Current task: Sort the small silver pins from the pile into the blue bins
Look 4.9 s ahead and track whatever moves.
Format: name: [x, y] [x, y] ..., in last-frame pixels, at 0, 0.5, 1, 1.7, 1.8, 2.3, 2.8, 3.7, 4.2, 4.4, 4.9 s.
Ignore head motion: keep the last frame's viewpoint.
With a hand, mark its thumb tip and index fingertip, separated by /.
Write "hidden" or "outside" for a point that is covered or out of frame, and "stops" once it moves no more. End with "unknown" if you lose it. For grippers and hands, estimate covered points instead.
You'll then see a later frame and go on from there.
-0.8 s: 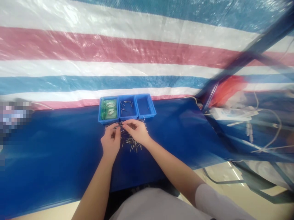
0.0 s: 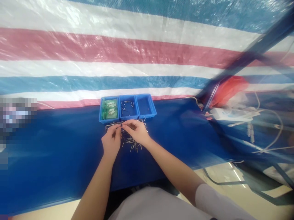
small silver pin: [121, 125] [122, 127] [122, 125] [121, 127] [121, 127] [121, 126] [122, 127] [121, 126] [121, 126] [123, 128] [130, 138]
left hand: [120, 128]/[119, 125] [119, 129]/[121, 134] [120, 129]/[119, 127] [119, 129]/[120, 129] [118, 129]/[119, 129] [119, 129]/[118, 126] [119, 129]/[119, 126] [119, 129]/[119, 128] [119, 130]/[120, 127] [121, 131]/[120, 128] [127, 141]/[128, 138]
right hand: [123, 126]/[122, 124] [123, 126]/[123, 126] [123, 126]/[123, 125] [123, 127]/[123, 125] [123, 127]/[122, 126] [123, 126]/[123, 125] [124, 128]/[121, 125] [122, 129]/[120, 127] [124, 128]/[121, 125] [126, 130]/[122, 128] [133, 139]/[130, 138]

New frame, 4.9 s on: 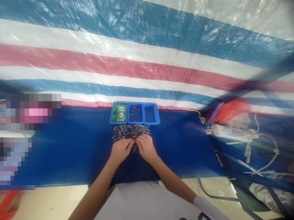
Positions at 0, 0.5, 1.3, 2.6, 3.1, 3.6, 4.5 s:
small silver pin: [135, 141] [131, 138] stops
left hand: [132, 143]/[133, 141] [129, 141]/[129, 138] stops
right hand: [138, 142]/[135, 140] [133, 139]/[132, 137] stops

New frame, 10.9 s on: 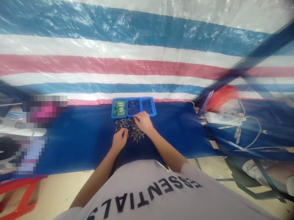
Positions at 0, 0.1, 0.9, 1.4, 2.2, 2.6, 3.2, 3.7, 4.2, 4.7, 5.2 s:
right hand: [135, 118]/[133, 118] [133, 113]/[132, 113] [131, 112]/[130, 112] [131, 112]/[130, 112] [131, 111]/[130, 111] [131, 112]/[130, 112] [131, 111]/[130, 111] [132, 110]/[129, 110] stops

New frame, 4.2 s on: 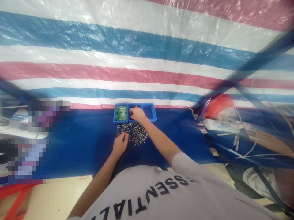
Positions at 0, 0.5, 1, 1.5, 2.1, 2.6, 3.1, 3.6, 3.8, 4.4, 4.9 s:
right hand: [133, 114]/[131, 114] [133, 114]/[131, 112] [134, 113]/[131, 112] [133, 113]/[131, 114] [150, 111]/[148, 111] [136, 135]/[136, 132] [137, 130]/[136, 131] [133, 134]/[133, 132] [134, 132]/[134, 131] [132, 133]/[131, 132] [133, 133]/[132, 131]

